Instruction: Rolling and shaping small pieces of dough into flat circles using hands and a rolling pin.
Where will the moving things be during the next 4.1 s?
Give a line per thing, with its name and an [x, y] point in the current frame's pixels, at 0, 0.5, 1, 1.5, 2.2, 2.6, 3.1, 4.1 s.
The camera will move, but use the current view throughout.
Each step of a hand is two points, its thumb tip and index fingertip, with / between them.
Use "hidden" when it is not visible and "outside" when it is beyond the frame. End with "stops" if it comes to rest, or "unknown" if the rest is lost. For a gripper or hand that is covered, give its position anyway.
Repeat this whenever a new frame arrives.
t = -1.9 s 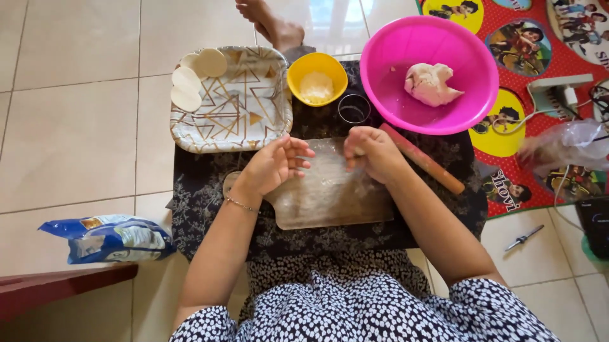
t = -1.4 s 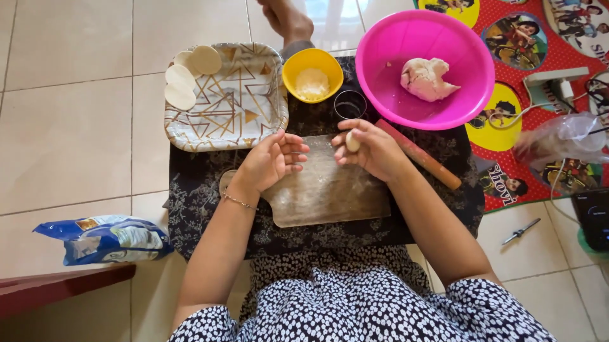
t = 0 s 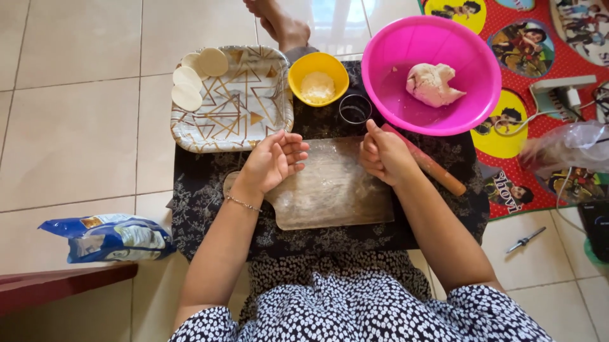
small dough ball: hidden [373, 151] [361, 145] hidden hidden [364, 138] hidden hidden
left hand: [279, 129]/[299, 136] [282, 128]/[301, 136] [281, 128]/[300, 135] [281, 128]/[300, 136] [279, 129]/[297, 136] [279, 129]/[298, 136] [269, 124]/[298, 136] [299, 134]/[336, 161]
right hand: [371, 117]/[376, 150] [366, 127]/[366, 145] [359, 134]/[348, 132] [378, 114]/[378, 145] [383, 116]/[381, 151] [371, 130]/[360, 123] [410, 132]/[385, 147] [334, 161]/[325, 141]

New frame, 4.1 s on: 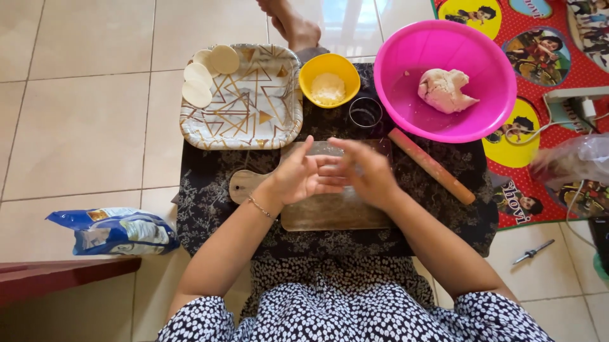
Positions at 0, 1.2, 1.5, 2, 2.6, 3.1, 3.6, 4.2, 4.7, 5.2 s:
left hand: [308, 133]/[344, 162] [258, 118]/[269, 146] [276, 129]/[285, 120] [267, 118]/[268, 146] [255, 116]/[271, 139] [282, 123]/[289, 124] [288, 134]/[291, 120] [256, 116]/[275, 137] [267, 116]/[277, 137] [274, 121]/[288, 124]
right hand: [342, 162]/[334, 142] [365, 138]/[360, 139] [364, 138]/[359, 140] [359, 143]/[358, 143] [364, 138]/[363, 139] stops

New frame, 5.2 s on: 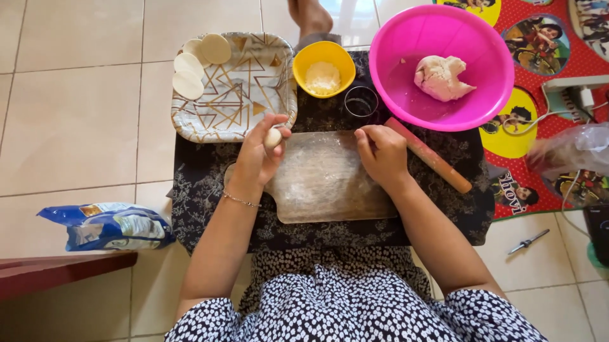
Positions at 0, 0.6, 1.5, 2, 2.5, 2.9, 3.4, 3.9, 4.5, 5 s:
small dough ball: [272, 139] [281, 131] [273, 137] [277, 137] [273, 138] [270, 139] [271, 139] [259, 143] [273, 135] [270, 135]
left hand: [267, 115]/[282, 117] [274, 127]/[277, 112] [266, 116]/[280, 117] [269, 124]/[277, 115] [263, 112]/[271, 135] [270, 116]/[275, 120] [261, 116]/[269, 117] [246, 108]/[259, 134] [266, 118]/[279, 115] [262, 120]/[275, 110]

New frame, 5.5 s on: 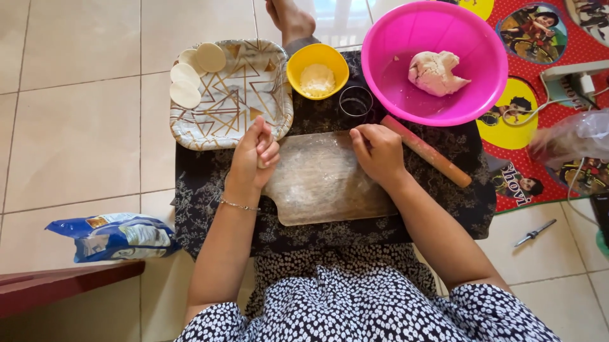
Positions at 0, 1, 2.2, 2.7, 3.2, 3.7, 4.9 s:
small dough ball: [262, 160] [258, 140] hidden [253, 142] [258, 144] [267, 139] [256, 140]
left hand: [255, 116]/[267, 131] [249, 120]/[260, 126] [230, 115]/[246, 139] [237, 119]/[254, 121] [246, 119]/[257, 122] [258, 132]/[259, 117] [244, 118]/[259, 118]

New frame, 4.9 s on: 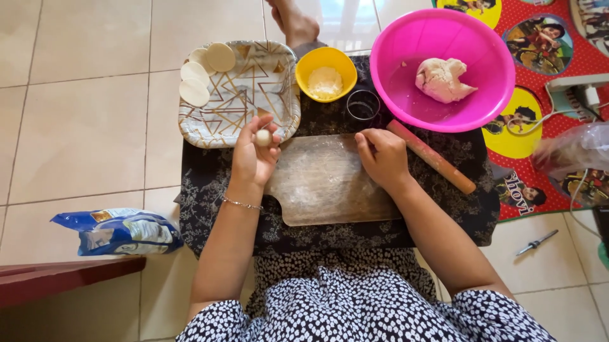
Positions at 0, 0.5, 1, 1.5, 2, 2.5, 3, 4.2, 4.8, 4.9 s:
small dough ball: [264, 138] [265, 145] [263, 142] [261, 140] [259, 137] [255, 136] [250, 134] [251, 139] stops
left hand: [252, 116]/[267, 116] [261, 117]/[271, 115] [247, 110]/[264, 122] [238, 113]/[256, 131] [250, 110]/[261, 120] [234, 111]/[253, 125] [237, 110]/[255, 125] [243, 114]/[256, 122] [246, 116]/[258, 123] [250, 118]/[257, 125]
right hand: [359, 134]/[358, 138] [360, 135]/[360, 137] [360, 134]/[359, 138] [360, 134]/[359, 137] [356, 132]/[356, 133] [328, 85]/[328, 75] [320, 63]/[325, 65] [347, 160]/[342, 148] [300, 237]/[310, 181] [280, 228]/[283, 178]

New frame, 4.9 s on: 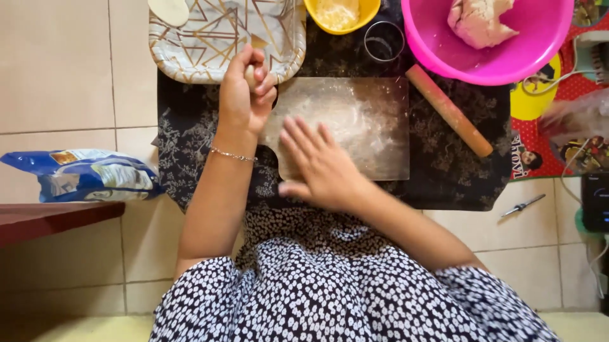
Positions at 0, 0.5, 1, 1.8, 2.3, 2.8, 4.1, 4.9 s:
small dough ball: [250, 77] [254, 76] [254, 76] [337, 106] hidden hidden [349, 122] [370, 121]
left hand: [246, 47]/[256, 58] [245, 45]/[258, 64] [246, 45]/[258, 63] [336, 131]/[338, 96] [321, 130]/[326, 106] [307, 119]/[309, 100] [384, 167]/[356, 120] [358, 172]/[373, 158]
right hand: [278, 187]/[283, 129] [277, 178]/[290, 120] [432, 111]/[441, 83] [419, 107]/[446, 98] [333, 142]/[331, 107] [317, 153]/[331, 100] [434, 116]/[444, 99] [470, 125]/[476, 103]

